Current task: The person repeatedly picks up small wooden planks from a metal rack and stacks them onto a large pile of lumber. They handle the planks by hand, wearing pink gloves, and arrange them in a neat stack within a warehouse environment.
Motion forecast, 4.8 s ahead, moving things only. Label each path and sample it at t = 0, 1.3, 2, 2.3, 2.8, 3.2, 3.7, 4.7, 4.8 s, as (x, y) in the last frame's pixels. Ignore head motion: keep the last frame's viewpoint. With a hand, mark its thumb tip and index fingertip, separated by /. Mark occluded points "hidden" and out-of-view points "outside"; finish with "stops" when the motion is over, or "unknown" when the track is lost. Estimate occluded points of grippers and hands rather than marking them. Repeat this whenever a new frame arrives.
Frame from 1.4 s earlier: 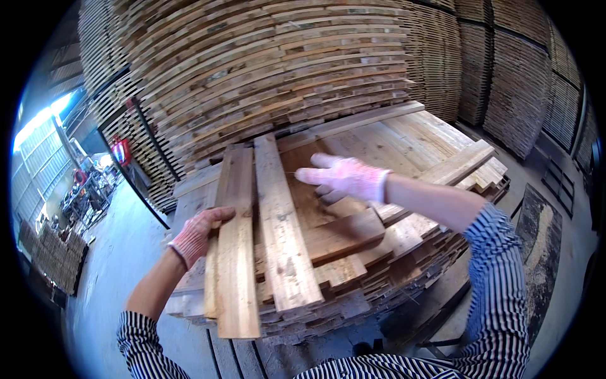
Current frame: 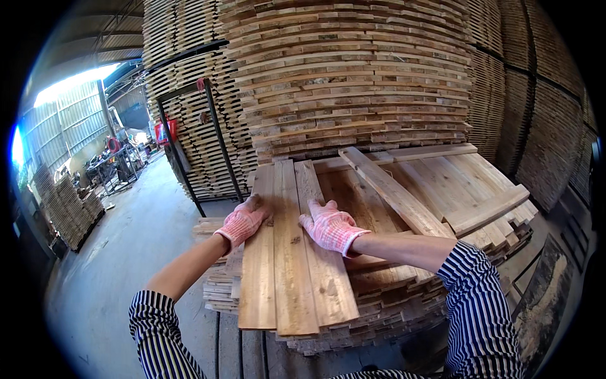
light wooden plank: (259, 246) (248, 233) (258, 233) stops
light wooden plank: (292, 246) (276, 238) (284, 234) stops
knotty wooden plank: (323, 242) (308, 232) (310, 223) stops
light wooden plank: (393, 192) (340, 224) (350, 213) (335, 210) stops
bundle of pale wooden planks: hidden hidden (232, 305) (232, 305) (232, 305) (235, 303) (227, 318) (199, 322) (183, 308)
left hand: (267, 211)/(265, 203) (267, 192)/(247, 183) (244, 209)/(245, 200) (199, 270)/(205, 272) (230, 334)/(235, 338) (243, 314)/(250, 316) (229, 333)/(233, 340) (205, 344)/(211, 346) (193, 339)/(199, 339)
right hand: (303, 221)/(311, 205) (320, 197)/(322, 190) (340, 181)/(344, 165) (319, 341)/(321, 333) (250, 320)/(262, 324) (263, 293)/(282, 298) (250, 333)/(265, 329) (207, 346)/(219, 335) (196, 341)/(208, 326)

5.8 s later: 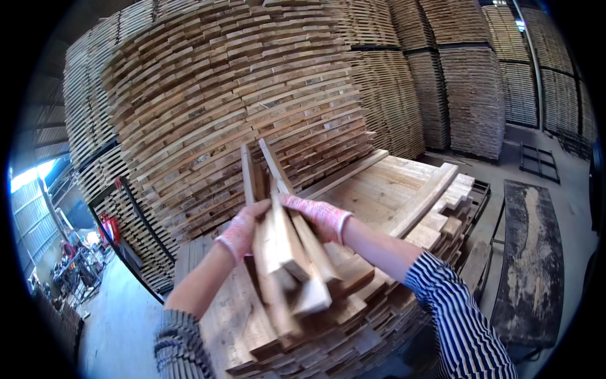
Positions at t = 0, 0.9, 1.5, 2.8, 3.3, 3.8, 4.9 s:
bundle of pale wooden planks: (279, 237) (335, 248) (208, 299) (210, 303) (205, 301) (199, 300) (203, 310)
pale wooden plank: hidden (397, 191) (314, 249) (290, 273) stops
light wooden plank: hidden (381, 215) (381, 215) (338, 238) (314, 261) stops
pale wooden plank: hidden hidden (370, 190) (370, 190) (391, 197) (415, 173) (381, 216)
left hand: (273, 200)/(283, 208) (334, 206)/(333, 214) (200, 253)/(222, 270) (194, 263)/(190, 256) (187, 273)/(194, 282) (187, 274)/(189, 281) (184, 285)/(186, 279)
right hand: (282, 197)/(275, 214) (383, 195)/(398, 178) (285, 251)/(297, 227) (318, 237)/(329, 217) (373, 199)/(382, 189) (399, 172)/(399, 163) (351, 203)/(352, 200)

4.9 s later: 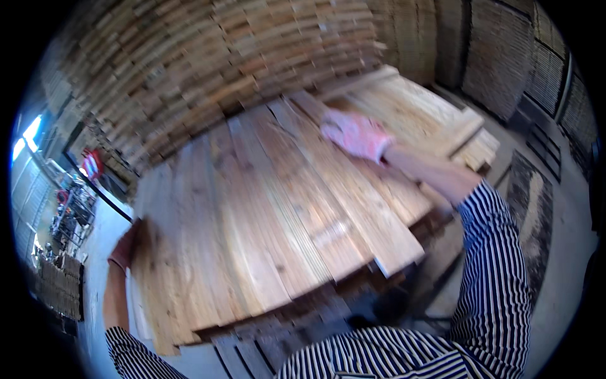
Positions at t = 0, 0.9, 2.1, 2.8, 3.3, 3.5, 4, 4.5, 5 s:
bundle of pale wooden planks: (161, 256) (149, 282) stops
pale wooden plank: (365, 156) (343, 155) stops
bundle of orange-tan wooden planks: hidden hidden (160, 236) (172, 233) (164, 251) (166, 257) (167, 300) (145, 329) (94, 278)
left hand: (137, 233)/(140, 223) (125, 230)/(135, 234) (158, 258)/(168, 260) (179, 229)/(188, 232) (169, 260)/(179, 258) (172, 271)/(180, 270) (179, 320)/(184, 318) (148, 349)/(153, 345) (91, 324)/(101, 315)
right hand: (325, 131)/(328, 125) (467, 226)/(479, 203) (204, 267)/(210, 268) (189, 211)/(198, 209) (176, 255)/(187, 246) (174, 270)/(183, 260) (181, 310)/(182, 313) (152, 353)/(156, 333) (111, 350)/(117, 315)

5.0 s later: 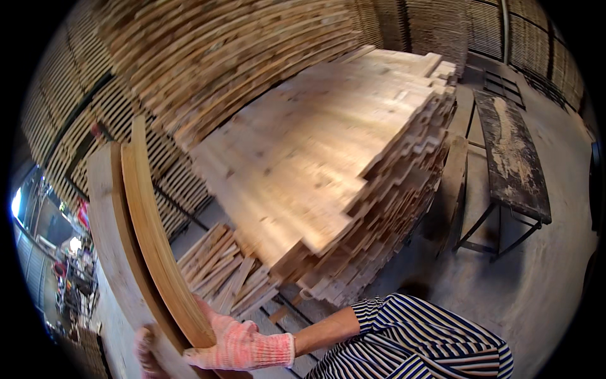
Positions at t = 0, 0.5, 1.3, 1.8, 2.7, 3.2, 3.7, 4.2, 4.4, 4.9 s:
bundle of orange-tan wooden planks: (147, 256) (335, 107) (334, 114) (330, 109) (347, 101) (347, 107) (364, 110) (360, 104) (390, 95) (379, 84)
light wooden plank: hidden hidden (405, 58) (419, 77) (394, 87) (381, 93) stops
left hand: (144, 333)/(156, 319) (279, 35)/(293, 54) (305, 70)/(325, 75) (314, 80)/(335, 88) (325, 50)/(338, 55) (325, 58)/(339, 65) (329, 56)/(348, 65) (333, 55)/(357, 64) (351, 50)/(362, 59) (362, 53)/(371, 63)
right hand: (191, 352)/(191, 294) (355, 30)/(335, 56) (374, 70)/(374, 70) (402, 68)/(405, 66) (375, 45)/(367, 54) (395, 63)/(390, 64) (393, 73)/(387, 67) (382, 53)/(380, 56) (375, 53)/(362, 53) (391, 57)/(385, 53)

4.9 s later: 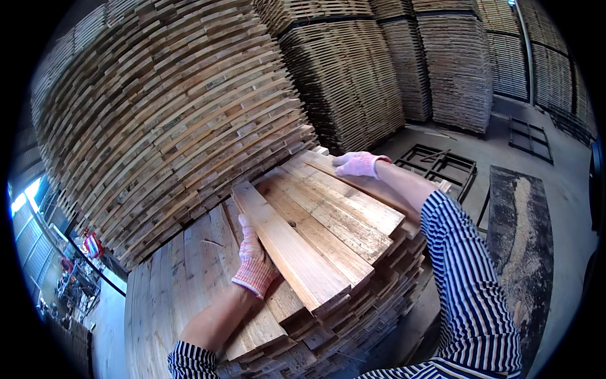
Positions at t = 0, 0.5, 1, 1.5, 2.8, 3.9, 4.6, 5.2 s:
bundle of orange-tan wooden planks: (284, 246) (288, 254) (303, 246) (266, 215) (167, 250) stops
short wooden plank: hidden hidden hidden hidden outside (218, 376) outside outside
long pale wooden plank: hidden hidden hidden hidden hidden (203, 349) (203, 349) (194, 365)
left hand: (248, 212)/(277, 213) (263, 210)/(285, 211) (277, 212)/(304, 214) (198, 218)/(233, 203) outside outside outside outside
right hand: (340, 174)/(339, 162) (285, 224)/(294, 195) (361, 164)/(357, 156) (221, 244)/(227, 206) (143, 339)/(109, 314) outside/(233, 378) outside/(177, 371) (193, 371)/(194, 362)

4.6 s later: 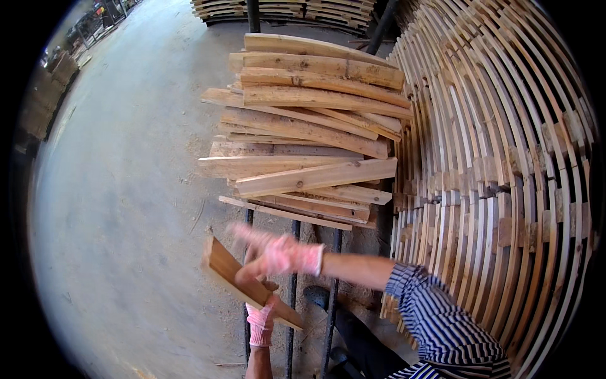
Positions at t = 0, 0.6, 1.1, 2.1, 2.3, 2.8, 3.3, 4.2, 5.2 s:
short wooden plank: (251, 282) (251, 348) outside hidden hidden hidden hidden hidden hidden
long pale wooden plank: (317, 176) (284, 215) outside hidden hidden hidden (580, 258) (575, 261) (575, 261)
long wooden plank: hidden (281, 222) (240, 326) (551, 215) (547, 244) (556, 230) (547, 240) (528, 275) (528, 275)
left hand: (273, 300)/(258, 284) (237, 336)/(244, 321) outside unknown
right hand: (245, 279)/(235, 227) (301, 250)/(293, 210) outside unknown

